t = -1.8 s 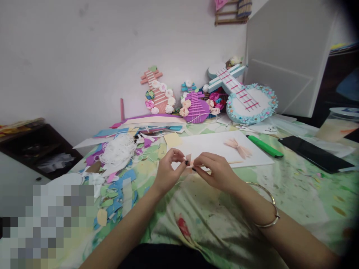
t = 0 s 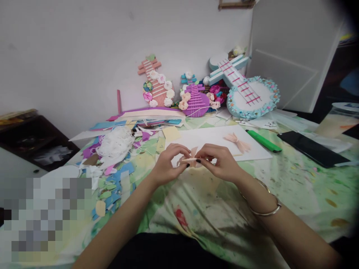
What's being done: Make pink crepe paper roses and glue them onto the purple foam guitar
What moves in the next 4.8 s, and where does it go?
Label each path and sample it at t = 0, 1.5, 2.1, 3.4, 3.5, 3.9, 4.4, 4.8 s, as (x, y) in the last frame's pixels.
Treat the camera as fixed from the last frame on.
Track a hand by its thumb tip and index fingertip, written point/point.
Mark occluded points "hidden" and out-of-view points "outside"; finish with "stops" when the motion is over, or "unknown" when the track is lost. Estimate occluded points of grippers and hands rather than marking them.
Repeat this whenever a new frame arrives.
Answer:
pink crepe paper flower: (194, 158) (190, 166) (191, 166) (190, 166) stops
left hand: (190, 162)/(190, 160) (191, 164)/(189, 165) (190, 163)/(189, 165) (186, 163)/(185, 164) stops
right hand: (201, 160)/(197, 162) (196, 164)/(196, 163) (196, 164)/(193, 163) (204, 156)/(203, 157) (204, 157)/(203, 158) (205, 158)/(204, 158) (206, 157)/(204, 158) (204, 157)/(202, 159)

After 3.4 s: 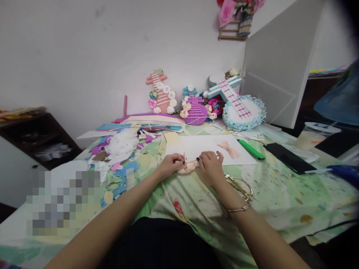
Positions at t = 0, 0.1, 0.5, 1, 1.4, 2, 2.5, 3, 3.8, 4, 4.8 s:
thin wooden stick: (192, 161) (191, 162) (192, 162) (193, 162) (192, 162) (190, 162) (190, 162) (190, 162) (190, 162) (190, 162) (193, 146)
right hand: (200, 158)/(199, 160) (200, 159)/(199, 160) (201, 160)/(200, 161) (202, 159)/(200, 160) (200, 159)/(198, 161) (198, 162)/(193, 161) (197, 160)/(194, 160) (199, 160)/(194, 160) (199, 160)/(195, 161) (199, 160)/(195, 161) (196, 156)/(193, 154)

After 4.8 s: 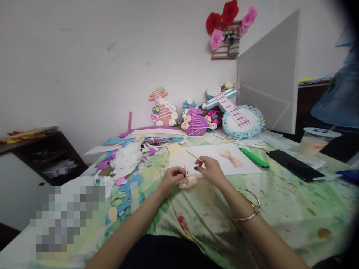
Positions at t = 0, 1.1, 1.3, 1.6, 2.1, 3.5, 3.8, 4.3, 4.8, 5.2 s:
thin wooden stick: (195, 157) (183, 163) (182, 164) (185, 161) (182, 165) (186, 167) (187, 168) (182, 170) stops
left hand: (187, 176)/(185, 176) (187, 175)/(185, 172) (187, 176)/(185, 171) (184, 172)/(186, 167) (186, 173)/(185, 172) (188, 177)/(186, 175) (189, 176)/(188, 172) stops
right hand: (199, 166)/(195, 165) (188, 171)/(188, 172) (188, 171)/(187, 172) (189, 168)/(187, 166) (188, 171)/(188, 172) (192, 177)/(192, 176) (190, 175)/(189, 175) (193, 170)/(187, 171) (193, 171)/(182, 169) (195, 171)/(183, 170)

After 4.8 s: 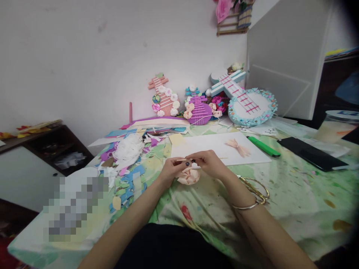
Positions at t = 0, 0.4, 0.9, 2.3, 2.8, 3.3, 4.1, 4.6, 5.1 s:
left hand: (191, 164)/(191, 163) (190, 164)/(190, 162) (185, 159)/(185, 166) (188, 161)/(189, 160) (184, 159)/(188, 161) (185, 160)/(184, 168) (186, 160)/(186, 166) (186, 160)/(185, 163) (185, 161)/(186, 163)
right hand: (196, 162)/(185, 159) (198, 161)/(186, 160) (197, 160)/(185, 159) (194, 159)/(188, 160) (195, 159)/(188, 160) (194, 159)/(187, 161) (195, 157)/(194, 160) (193, 155)/(192, 158) (193, 159)/(190, 160)

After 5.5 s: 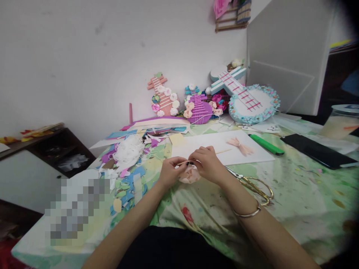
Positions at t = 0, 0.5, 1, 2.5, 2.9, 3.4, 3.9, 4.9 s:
pink crepe paper flower: (190, 175) (190, 174) (190, 173) (191, 172) (190, 172) (191, 169) stops
left hand: (188, 164)/(189, 163) (189, 164)/(189, 164) (189, 164)/(190, 163) (189, 166)/(188, 163) (185, 171)/(189, 163) (188, 164)/(187, 164) (189, 167)/(189, 169) (187, 168)/(186, 158)

